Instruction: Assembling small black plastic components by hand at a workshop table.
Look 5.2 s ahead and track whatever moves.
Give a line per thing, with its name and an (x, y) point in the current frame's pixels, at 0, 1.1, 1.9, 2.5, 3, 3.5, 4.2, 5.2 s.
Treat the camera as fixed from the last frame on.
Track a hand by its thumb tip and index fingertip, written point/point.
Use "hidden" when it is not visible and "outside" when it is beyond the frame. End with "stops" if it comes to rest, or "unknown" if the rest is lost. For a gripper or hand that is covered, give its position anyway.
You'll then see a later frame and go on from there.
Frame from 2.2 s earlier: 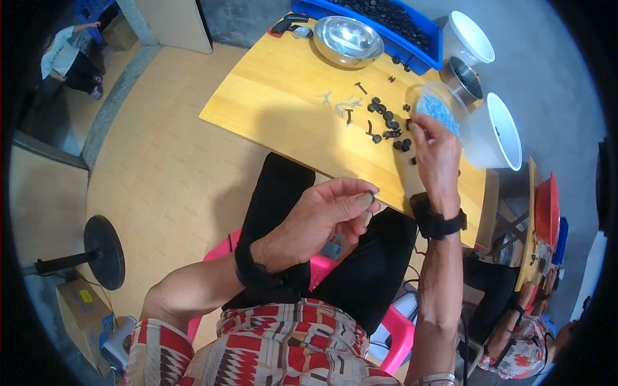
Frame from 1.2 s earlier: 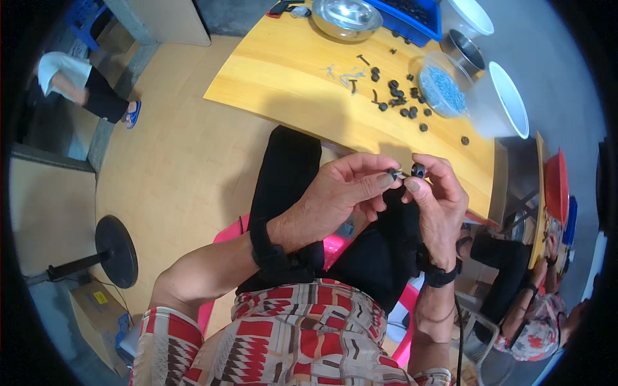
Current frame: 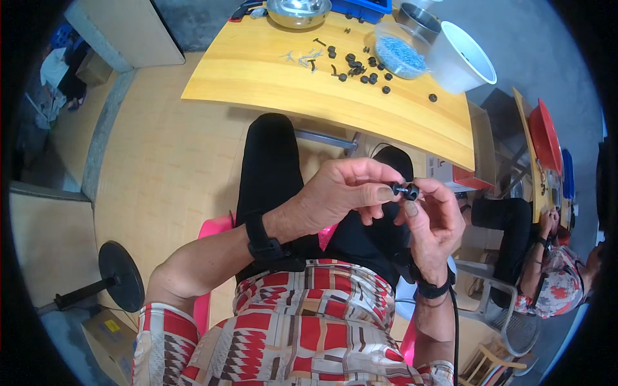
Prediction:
small black plunger with metal spring: (396, 188) (399, 196) (404, 198) (401, 197) (401, 198) (405, 197) (404, 195) (408, 202)
round black plastic housing: (411, 192) (406, 198) (413, 200) (409, 198) (409, 199) (420, 202) stops
left hand: (387, 194)/(397, 180) (392, 201)/(400, 188) (395, 205)/(404, 187) (392, 206)/(401, 187) (392, 206)/(401, 186) (394, 206)/(403, 187) (393, 202)/(403, 184) (397, 210)/(406, 191)
right hand: (405, 207)/(416, 179) (398, 214)/(416, 187) (410, 211)/(418, 186) (406, 210)/(416, 182) (406, 215)/(416, 186) (412, 213)/(424, 189) stops

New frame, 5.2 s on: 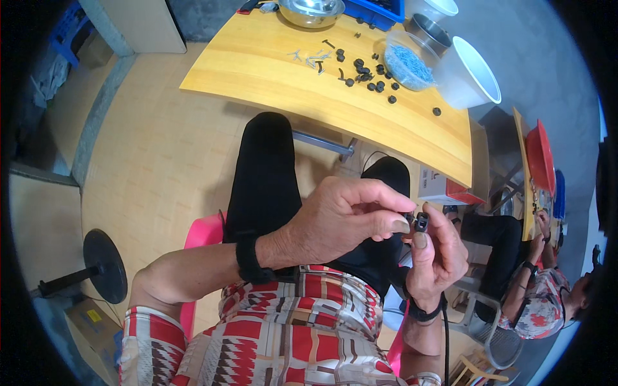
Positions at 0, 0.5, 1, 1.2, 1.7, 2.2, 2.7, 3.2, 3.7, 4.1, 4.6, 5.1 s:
left hand: (398, 227)/(409, 208) (400, 229)/(410, 211) (401, 229)/(407, 210) (399, 229)/(407, 210) (400, 230)/(407, 211) (402, 232)/(407, 215) (398, 228)/(407, 210) (396, 228)/(404, 208) (399, 216)/(408, 201) (396, 212)/(405, 197) (399, 220)/(407, 203) (402, 226)/(410, 209)
right hand: (415, 232)/(427, 207) (414, 232)/(424, 206) (417, 230)/(419, 203) (417, 230)/(418, 201) (419, 230)/(418, 202) (418, 235)/(419, 205) (411, 232)/(421, 205) (413, 230)/(419, 203) (421, 224)/(423, 199) (414, 226)/(423, 203) (408, 225)/(416, 201) (416, 228)/(417, 196)

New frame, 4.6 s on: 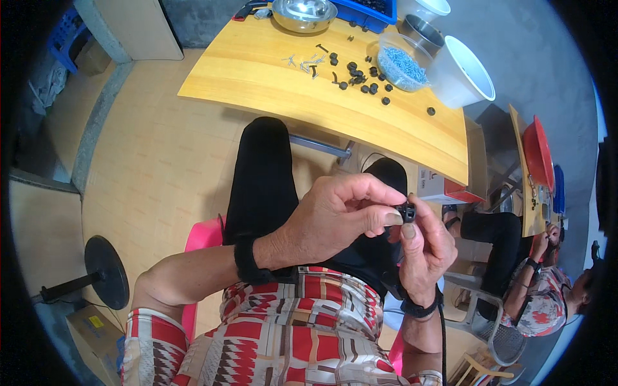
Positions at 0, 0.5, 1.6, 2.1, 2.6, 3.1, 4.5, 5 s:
small black plunger with metal spring: (400, 209) (403, 214) (400, 208) (400, 210) (401, 211) (402, 212) (406, 215) (406, 221)
right hand: (403, 224)/(411, 200) (411, 226)/(411, 195) (414, 219)/(402, 198) (411, 222)/(408, 202) (422, 218)/(413, 194) (434, 215)/(416, 193) (436, 216)/(412, 199) (421, 233)/(417, 206)

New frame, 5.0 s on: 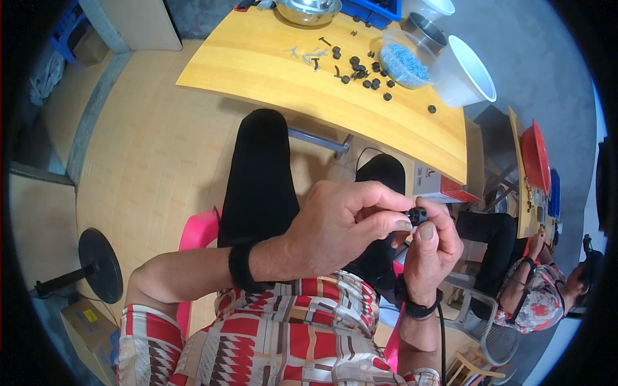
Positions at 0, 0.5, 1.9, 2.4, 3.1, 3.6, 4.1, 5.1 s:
small black plunger with metal spring: (408, 215) (408, 220) (401, 215) (393, 205) (394, 207) (390, 207) (401, 211) (398, 212)
round black plastic housing: (418, 216) (417, 220) (408, 216) (400, 208) (405, 209) (414, 218) (409, 216) (404, 214)
left hand: (395, 220)/(404, 203) (395, 225)/(404, 209) (393, 224)/(401, 208) (386, 211)/(387, 202) (385, 198)/(389, 205) (384, 197)/(387, 203) (393, 220)/(395, 210) (393, 215)/(395, 211)
right hand: (424, 228)/(419, 201) (414, 232)/(419, 206) (403, 228)/(418, 201) (388, 221)/(405, 192) (389, 215)/(405, 198) (399, 221)/(410, 207) (386, 225)/(408, 197) (392, 226)/(405, 206)

